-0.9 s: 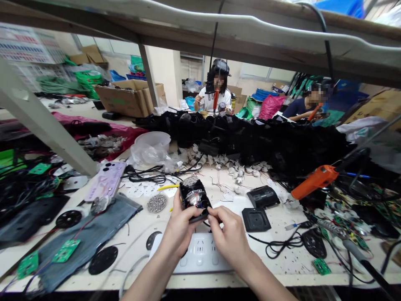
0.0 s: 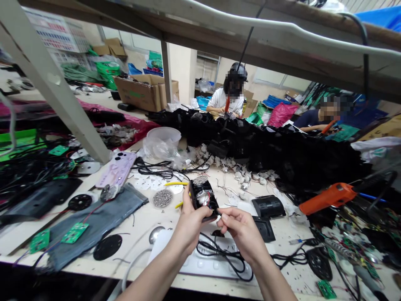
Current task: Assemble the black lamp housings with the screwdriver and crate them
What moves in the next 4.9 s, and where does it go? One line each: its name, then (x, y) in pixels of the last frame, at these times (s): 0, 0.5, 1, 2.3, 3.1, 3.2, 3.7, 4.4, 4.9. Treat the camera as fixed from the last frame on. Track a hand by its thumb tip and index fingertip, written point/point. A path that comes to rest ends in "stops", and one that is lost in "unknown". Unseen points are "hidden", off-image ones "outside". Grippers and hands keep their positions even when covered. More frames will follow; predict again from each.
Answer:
black lamp housing with power cord: (204, 198) (206, 198) (206, 199) (208, 206) (202, 203) (201, 203) (204, 202) (206, 202) (206, 208)
left hand: (211, 211)/(192, 183) (214, 212)/(192, 184) (213, 214)/(192, 182) (214, 220)/(202, 190) (212, 213)/(185, 184) (213, 212)/(184, 185) (211, 216)/(192, 184) (209, 215)/(202, 189) (205, 217)/(201, 190)
right hand: (221, 215)/(217, 212) (221, 216)/(218, 213) (226, 220)/(221, 218) (231, 209)/(225, 217) (222, 221)/(218, 217) (223, 221)/(219, 216) (221, 225)/(213, 224) (224, 227)/(215, 216) (268, 201)/(276, 195)

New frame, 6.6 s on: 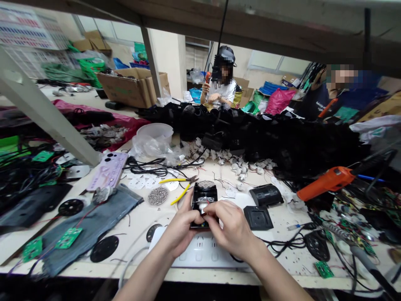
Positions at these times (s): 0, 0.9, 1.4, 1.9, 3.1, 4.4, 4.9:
black lamp housing with power cord: (204, 203) (204, 207) (203, 210) (206, 212) (205, 204) (209, 206) (210, 207)
curved black housing cover: (266, 196) (266, 196) (263, 195) (262, 194) (209, 198) (212, 202) (213, 204)
left hand: (202, 221)/(200, 184) (202, 209)/(201, 186) (200, 204)/(197, 186) (200, 203)/(198, 187) (194, 187)/(211, 191) (196, 185)/(216, 192) (198, 185)/(219, 194)
right hand: (210, 216)/(204, 216) (217, 226)/(205, 222) (260, 191)/(269, 180) (255, 196)/(274, 186) (214, 219)/(210, 180) (217, 224)/(211, 184) (219, 225)/(212, 185)

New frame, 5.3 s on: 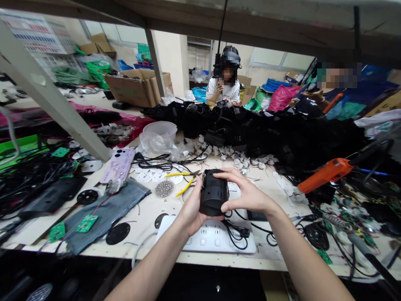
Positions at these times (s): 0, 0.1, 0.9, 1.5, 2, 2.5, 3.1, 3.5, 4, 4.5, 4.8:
black lamp housing with power cord: (212, 196) (213, 195) (215, 195) (216, 199) (219, 202) (217, 195) (213, 194) (214, 197) (218, 195) stops
curved black housing cover: (214, 191) (215, 191) (216, 191) (218, 196) (221, 200) (219, 189) (238, 170) (229, 180) (222, 187) stops
left hand: (201, 177)/(221, 186) (202, 176)/(222, 186) (220, 184)/(216, 176) (222, 201)/(211, 178) (213, 197)/(212, 181) (201, 178)/(224, 187) (200, 177)/(222, 185) (203, 178)/(224, 186) (205, 178)/(227, 186) stops
right hand: (220, 213)/(213, 177) (220, 213)/(214, 178) (223, 215)/(215, 177) (223, 230)/(216, 188) (232, 228)/(221, 189) (225, 209)/(219, 174) (242, 182)/(242, 157) (232, 199)/(231, 167) (227, 207)/(224, 174) stops

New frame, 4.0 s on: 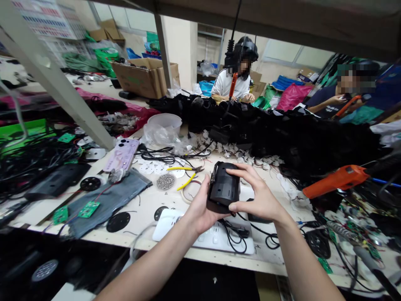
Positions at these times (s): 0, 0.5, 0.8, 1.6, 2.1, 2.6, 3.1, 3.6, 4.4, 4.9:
black lamp housing with power cord: (220, 193) (221, 193) (222, 192) (223, 193) (222, 193) (224, 195) (218, 194) (223, 190) (235, 205) (174, 216)
curved black housing cover: (224, 186) (224, 187) (225, 187) (225, 189) (225, 189) (226, 191) (221, 190) (224, 188) (234, 208) hidden
left hand: (208, 175)/(229, 185) (210, 174)/(231, 184) (208, 174)/(231, 184) (210, 173)/(231, 186) (209, 173)/(228, 181) (219, 181)/(224, 181) (216, 184)/(222, 180) (224, 191)/(219, 176) (240, 225)/(232, 194) unknown
right hand: (228, 207)/(227, 173) (230, 205)/(228, 172) (229, 206)/(228, 173) (229, 211)/(227, 175) (226, 216)/(225, 177) (228, 222)/(226, 180) (220, 212)/(217, 176) (224, 222)/(224, 175) (235, 215)/(240, 180) (249, 234)/(244, 224)

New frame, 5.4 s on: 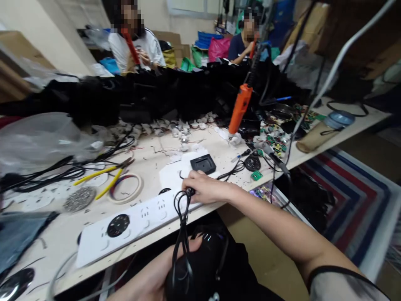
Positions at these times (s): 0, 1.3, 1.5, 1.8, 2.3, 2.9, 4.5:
black lamp housing with power cord: (197, 268) (225, 236) (225, 236) (227, 234) (225, 235) (185, 278) (168, 170)
curved black housing cover: hidden (230, 232) (231, 232) (234, 228) (232, 229) (195, 267) (167, 166)
right hand: (191, 202)/(184, 196) (234, 216)/(234, 209) (236, 217)/(236, 209) (251, 233)/(246, 240) (237, 249)/(234, 251) (223, 225)/(220, 225) (223, 114)/(232, 110)

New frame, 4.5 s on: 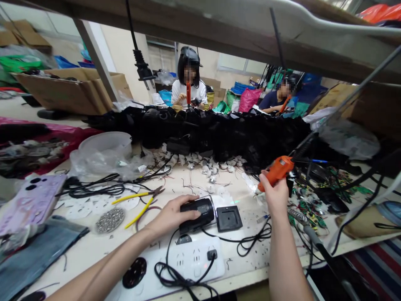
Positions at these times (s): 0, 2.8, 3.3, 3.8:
orange electric screwdriver: (276, 173) (200, 193) (216, 203) (234, 214)
right hand: (262, 174)/(271, 169) (168, 196)/(176, 190) unknown

